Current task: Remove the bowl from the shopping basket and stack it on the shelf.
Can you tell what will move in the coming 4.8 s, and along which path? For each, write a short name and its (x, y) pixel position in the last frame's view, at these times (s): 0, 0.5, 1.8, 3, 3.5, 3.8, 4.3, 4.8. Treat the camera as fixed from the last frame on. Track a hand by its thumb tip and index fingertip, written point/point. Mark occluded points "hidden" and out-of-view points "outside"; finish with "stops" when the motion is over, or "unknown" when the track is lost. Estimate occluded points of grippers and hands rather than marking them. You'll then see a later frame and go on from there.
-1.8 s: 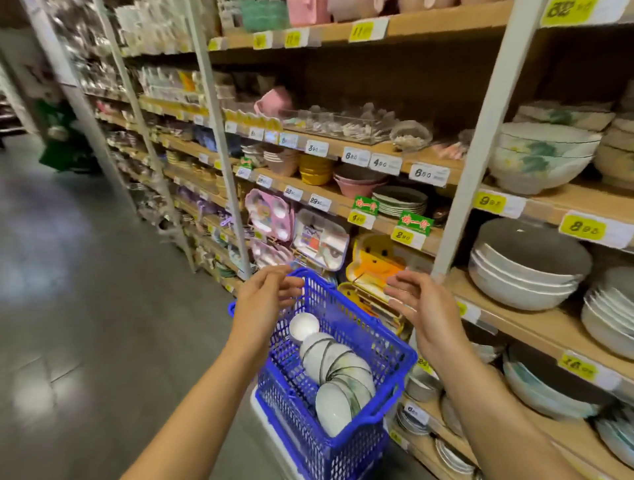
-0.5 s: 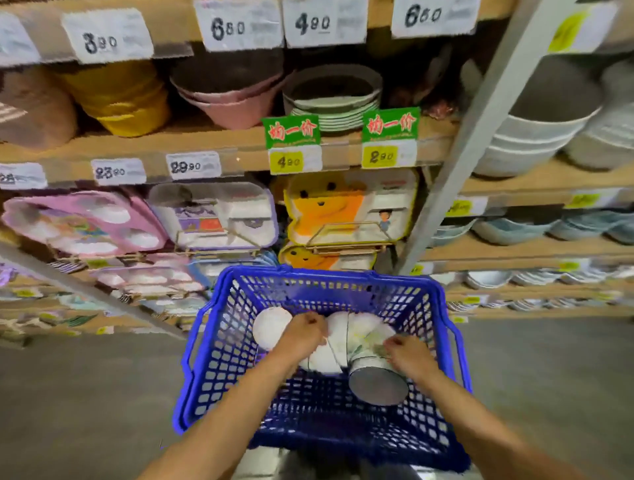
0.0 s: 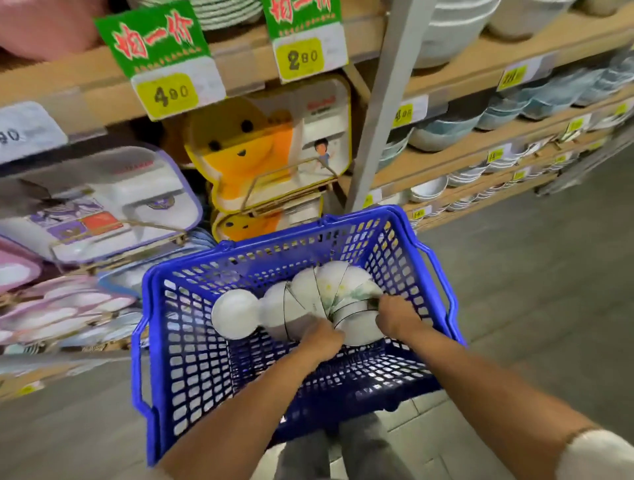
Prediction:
white bowl with dark rim and green lotus print: (359, 327) (359, 330) (337, 219) outside outside outside outside outside
left hand: (338, 332)/(334, 339) (342, 330)/(336, 332) (282, 209)/(289, 169) outside outside outside outside outside
right hand: (384, 314)/(385, 308) (384, 310)/(377, 307) (378, 159)/(346, 137) outside outside outside outside outside

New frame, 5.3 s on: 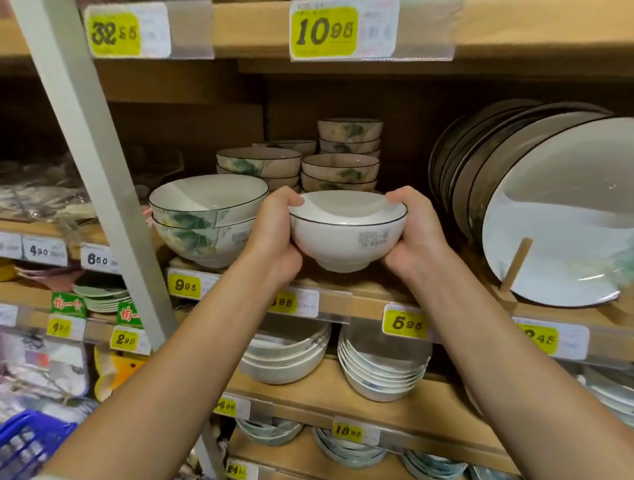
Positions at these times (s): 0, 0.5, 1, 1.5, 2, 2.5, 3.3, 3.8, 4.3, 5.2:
white bowl with dark rim and green lotus print: (347, 230) (353, 212) (374, 214) (356, 205) (362, 199) (333, 167) (338, 135) (340, 150) stops
left hand: (303, 206)/(324, 197) (314, 183)/(327, 181) (334, 169)/(355, 178) (331, 166)/(321, 171) (346, 186)/(349, 176) (312, 128)/(317, 148) (324, 149)/(326, 131) (327, 163)/(329, 146) (331, 165)/(331, 155) (281, 234)/(282, 207)
right hand: (379, 202)/(358, 196) (396, 182)/(380, 185) (397, 193)/(394, 188) (382, 185)/(380, 180) (398, 166)/(378, 172) (362, 154)/(399, 128) (350, 134)/(348, 119) (349, 156)/(348, 142) (353, 160)/(351, 149) (360, 194)/(355, 177)

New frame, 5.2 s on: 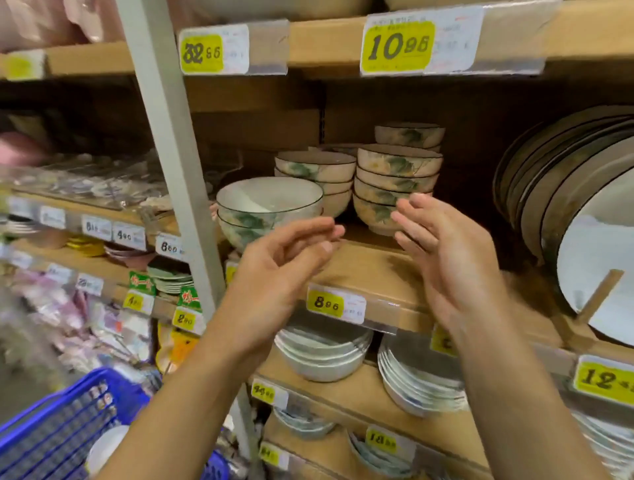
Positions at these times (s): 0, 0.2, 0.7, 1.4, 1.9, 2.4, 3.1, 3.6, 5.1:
left hand: (335, 248)/(336, 221) (237, 338)/(248, 317) outside outside outside outside outside outside outside/(35, 312)
right hand: (415, 210)/(412, 193) (349, 288)/(337, 271) outside outside outside outside outside outside (25, 315)/(48, 316)

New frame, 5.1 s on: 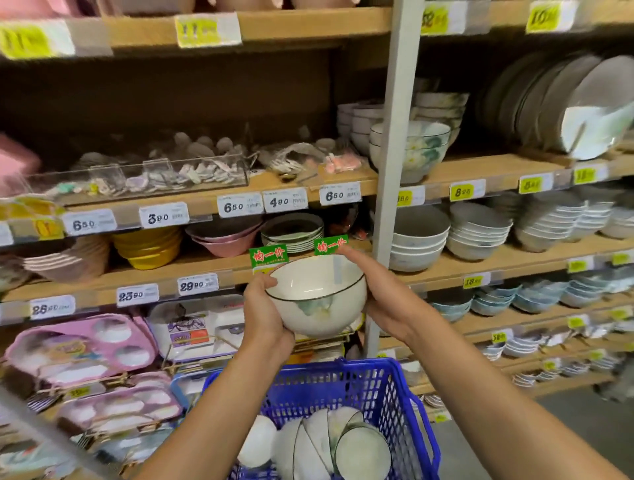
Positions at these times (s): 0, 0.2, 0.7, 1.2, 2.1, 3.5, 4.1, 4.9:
white bowl with dark rim and green lotus print: (316, 295) (345, 288) (497, 266) outside (550, 136) (516, 117) (524, 110) (490, 68)
left hand: (277, 281)/(294, 267) (304, 265)/(320, 257) (446, 230)/(461, 223) (616, 188)/(624, 183) (513, 117)/(514, 118) (478, 106)/(493, 104) (512, 90)/(502, 99) (477, 79)/(464, 63)
right hand: (340, 247)/(323, 256) (376, 246)/(359, 248) (537, 220)/(514, 224) outside (562, 111)/(553, 112) (522, 90)/(504, 99) (524, 95)/(523, 97) (503, 74)/(486, 56)

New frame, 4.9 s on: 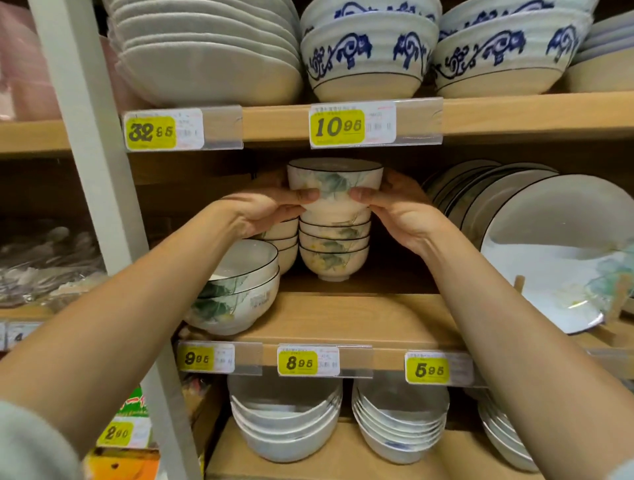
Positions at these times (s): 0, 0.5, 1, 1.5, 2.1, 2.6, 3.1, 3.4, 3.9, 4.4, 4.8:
white bowl with dark rim and green lotus print: (335, 186) (332, 183) (334, 198) stops
left hand: (317, 199)/(321, 176) (319, 195)/(323, 175) (328, 215)/(325, 206) (325, 225)/(323, 208) (327, 221)/(319, 205) (324, 224)/(314, 205) (321, 303)/(307, 270) (142, 478)/(147, 450) outside outside outside
right hand: (349, 196)/(351, 169) (346, 188)/(348, 168) (347, 211)/(346, 189) (347, 209)/(344, 190) (346, 209)/(343, 193) (351, 207)/(357, 198) (368, 258)/(367, 244) (296, 383)/(276, 376) outside outside outside

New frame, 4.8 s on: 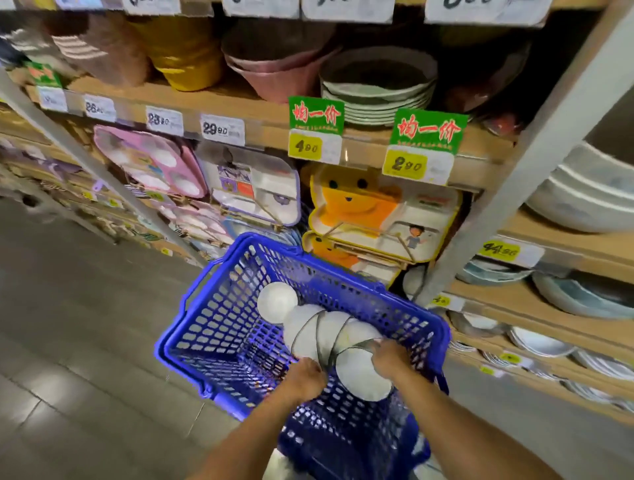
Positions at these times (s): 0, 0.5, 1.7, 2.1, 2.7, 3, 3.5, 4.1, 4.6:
white bowl with dark rim and green lotus print: (363, 373) (359, 375) (348, 308) (357, 267) outside hidden hidden hidden hidden
left hand: (323, 375)/(320, 391) (328, 397)/(326, 398) (307, 312)/(321, 286) (281, 236)/(313, 230) (569, 290)/outside unknown
right hand: (377, 347)/(379, 343) (378, 359)/(381, 351) (381, 302)/(368, 285) (422, 256)/(403, 211) unknown

